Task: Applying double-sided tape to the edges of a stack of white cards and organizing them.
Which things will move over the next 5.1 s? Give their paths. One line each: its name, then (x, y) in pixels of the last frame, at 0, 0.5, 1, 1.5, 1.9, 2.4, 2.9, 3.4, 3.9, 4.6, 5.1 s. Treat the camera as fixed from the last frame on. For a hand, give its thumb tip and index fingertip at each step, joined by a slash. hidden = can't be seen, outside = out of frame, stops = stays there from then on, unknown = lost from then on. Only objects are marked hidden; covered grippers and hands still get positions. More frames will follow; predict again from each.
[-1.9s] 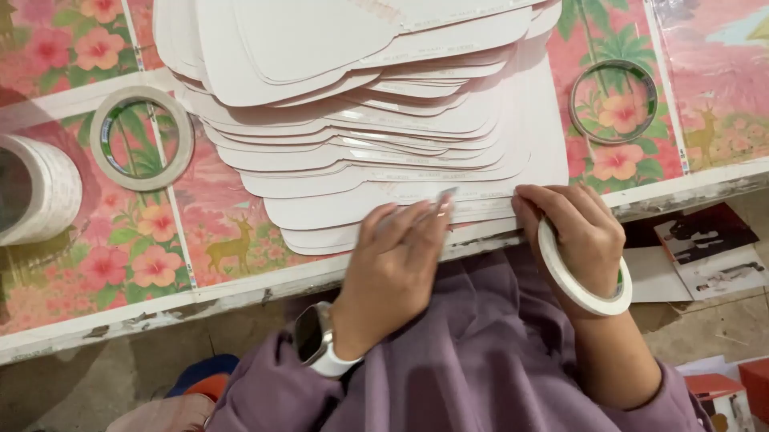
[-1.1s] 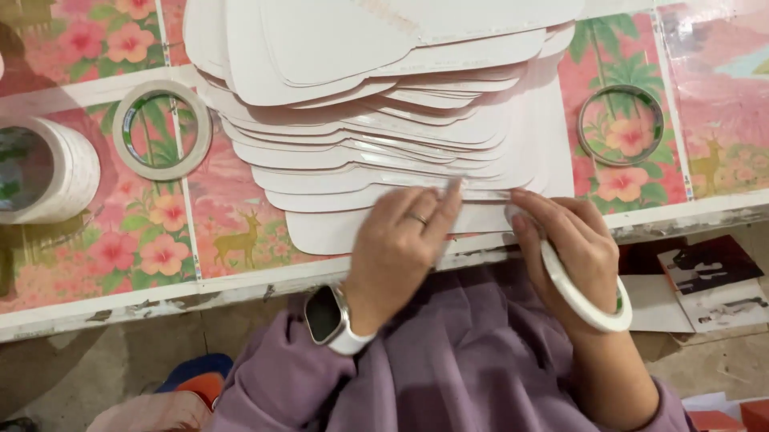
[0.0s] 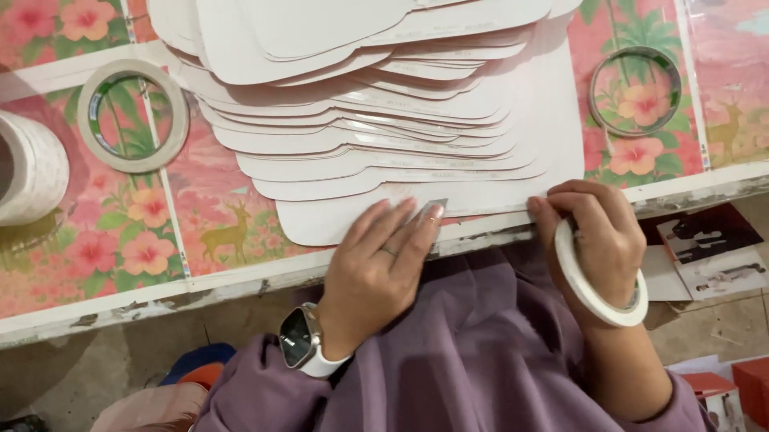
thin white double-sided tape roll: (600, 274) (598, 274) (597, 312) (637, 190) (627, 176) (617, 188) (622, 177) (623, 164) (618, 161) (596, 258) (601, 209)
stack of white die-cut cards: (379, 102) (385, 101) (379, 94) (379, 90) (376, 85) (371, 77) (369, 84) (370, 87) (367, 89) (359, 96) (368, 83)
left hand: (422, 236)/(438, 210) (459, 202)/(481, 177) (505, 269)/(528, 205) (405, 164)/(422, 136) (403, 142)/(419, 120) (411, 137)/(452, 114) (430, 150)/(443, 100) (494, 130)/(515, 96) (493, 150)/(503, 71) (419, 203)/(418, 158) (397, 207)/(392, 167)
right hand: (537, 194)/(551, 204) (555, 186)/(560, 192) (518, 236)/(522, 235) (523, 164)/(532, 131) (509, 155)/(517, 124) (517, 133)/(530, 111) (517, 134)/(544, 107) (519, 134)/(543, 98) (516, 122)/(537, 104) (492, 218)/(494, 216) (514, 166)/(530, 134)

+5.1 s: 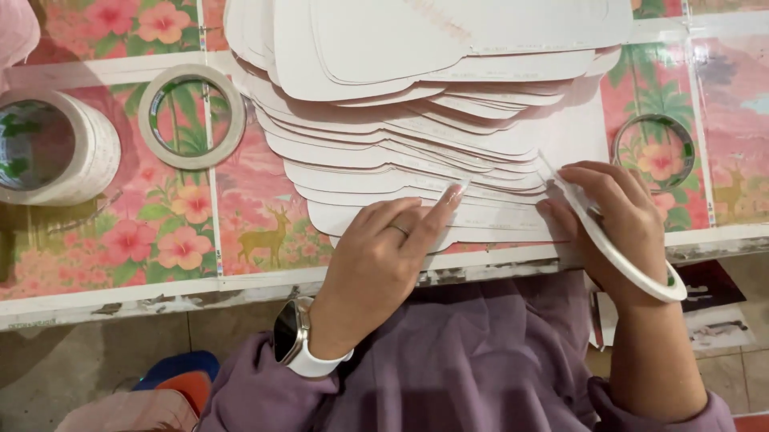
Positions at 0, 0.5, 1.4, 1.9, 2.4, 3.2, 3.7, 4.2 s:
thin white double-sided tape roll: (627, 250) (639, 250) (626, 306) (628, 300) (620, 304) (649, 302) (675, 305) (646, 298)
stack of white die-cut cards: (427, 114) (423, 120) (431, 133) (445, 128) (437, 134) (436, 136) (448, 132) (434, 129)
left hand: (441, 228)/(454, 190) (442, 236)/(454, 206) (471, 252)/(494, 230) (509, 218)/(537, 220) (549, 272)/(535, 210) (456, 251)/(480, 226) (552, 225)/(601, 216) (501, 239)/(534, 209)
right hand: (546, 202)/(565, 176) (563, 197)/(577, 178) (566, 229)/(581, 237) (592, 217)/(594, 224) (571, 231)/(578, 238) (584, 226)/(593, 232) (625, 217)/(632, 225) (586, 225)/(594, 214)

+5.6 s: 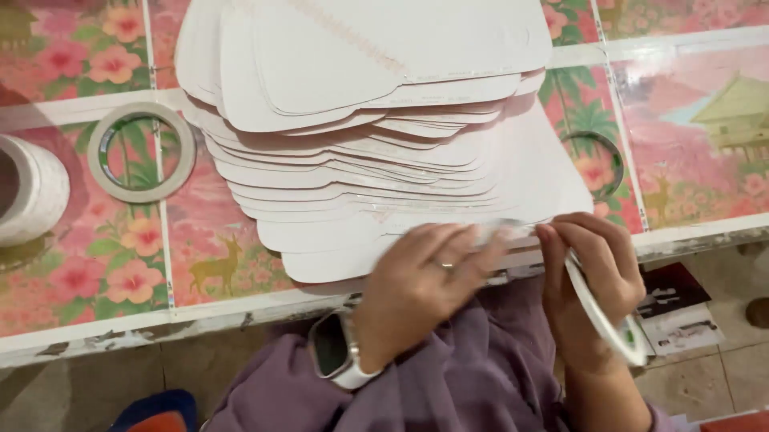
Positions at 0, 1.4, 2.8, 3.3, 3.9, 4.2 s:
thin white double-sided tape roll: (607, 310) (566, 313) (572, 296) (516, 310) (559, 301) (587, 308)
stack of white die-cut cards: (379, 126) (371, 158) (377, 142) (379, 151) (371, 152) (369, 146)
left hand: (475, 251)/(504, 230) (400, 271)/(420, 243) (441, 239)/(468, 212) (378, 254)/(383, 218) (424, 272)/(436, 235) (504, 293)/(492, 238)
right hand: (547, 223)/(552, 230) (518, 244)/(522, 248) (511, 234)/(514, 199) (461, 246)/(461, 255) (505, 229)/(518, 240) (526, 258)/(537, 236)

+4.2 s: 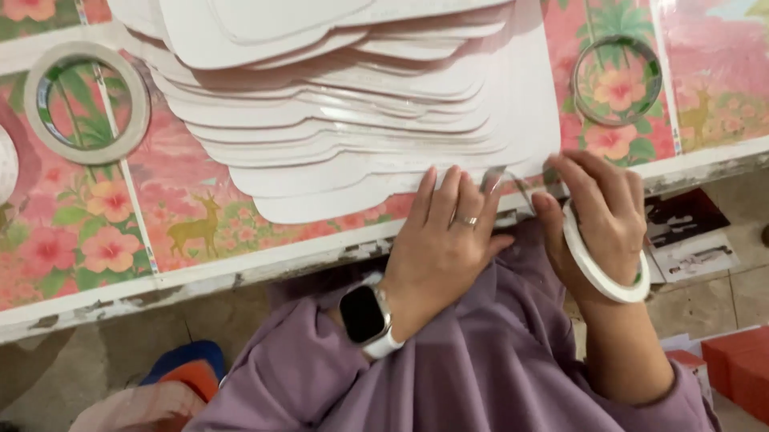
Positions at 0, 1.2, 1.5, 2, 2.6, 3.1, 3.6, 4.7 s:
thin white double-sided tape roll: (604, 252) outside outside (728, 22) (730, 11) stops
stack of white die-cut cards: (354, 84) (341, 2) (355, 19) outside outside outside (423, 57) outside
empty tape core ring: (616, 80) (654, 69) (651, 71) (719, 61) (723, 48) stops
left hand: (511, 240)/(497, 180) (445, 183)/(487, 143) (442, 184)/(480, 145) (297, 155)/(287, 89) outside outside (279, 55)/outside unknown
right hand: (535, 201)/(548, 174) (674, 85)/(697, 72) (682, 39)/(720, 94) (698, 56)/(711, 54) (605, 72)/(608, 43) outside/(500, 35) (563, 7)/(525, 40) outside

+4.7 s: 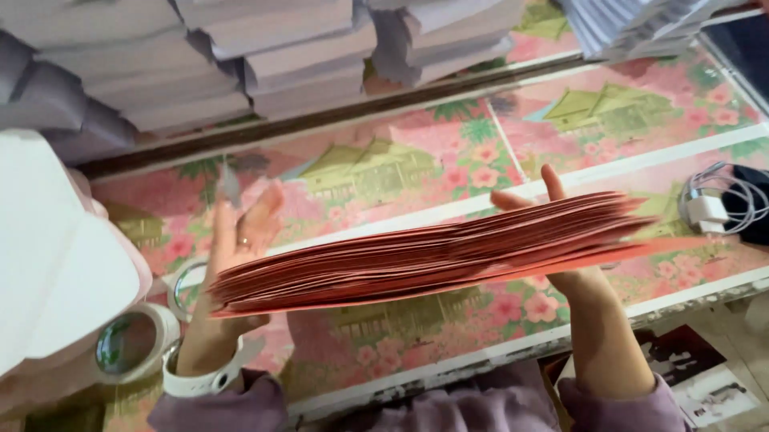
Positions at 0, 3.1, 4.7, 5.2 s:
stack of white die-cut cards: (427, 258) (368, 221) (411, 234) (383, 256)
right hand: (529, 261)/(548, 173) (484, 244)/(486, 179) (511, 260)/(566, 131) (471, 257)/(473, 219)

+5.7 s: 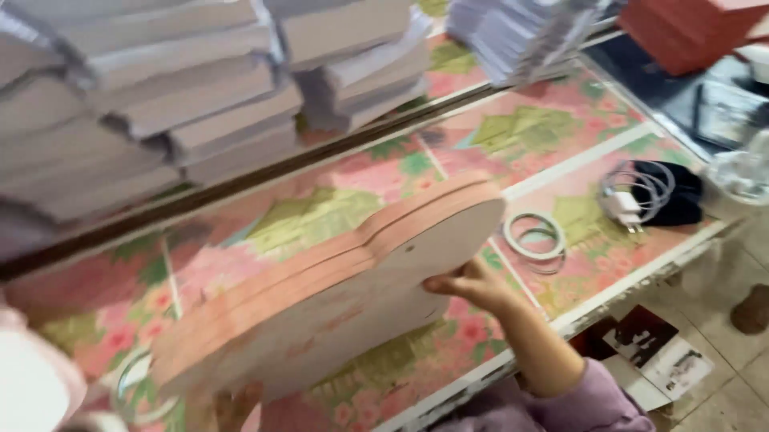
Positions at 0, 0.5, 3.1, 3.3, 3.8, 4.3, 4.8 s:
stack of white die-cut cards: (336, 300) (352, 309) (371, 326) (332, 319) (297, 317) (419, 286) (371, 286)
right hand: (432, 289)/(426, 253) (525, 224)/(509, 183) (347, 373)/(342, 360) (465, 365)/(477, 280) (453, 309)/(461, 270) (514, 286)/(512, 268) (459, 272)/(501, 287)

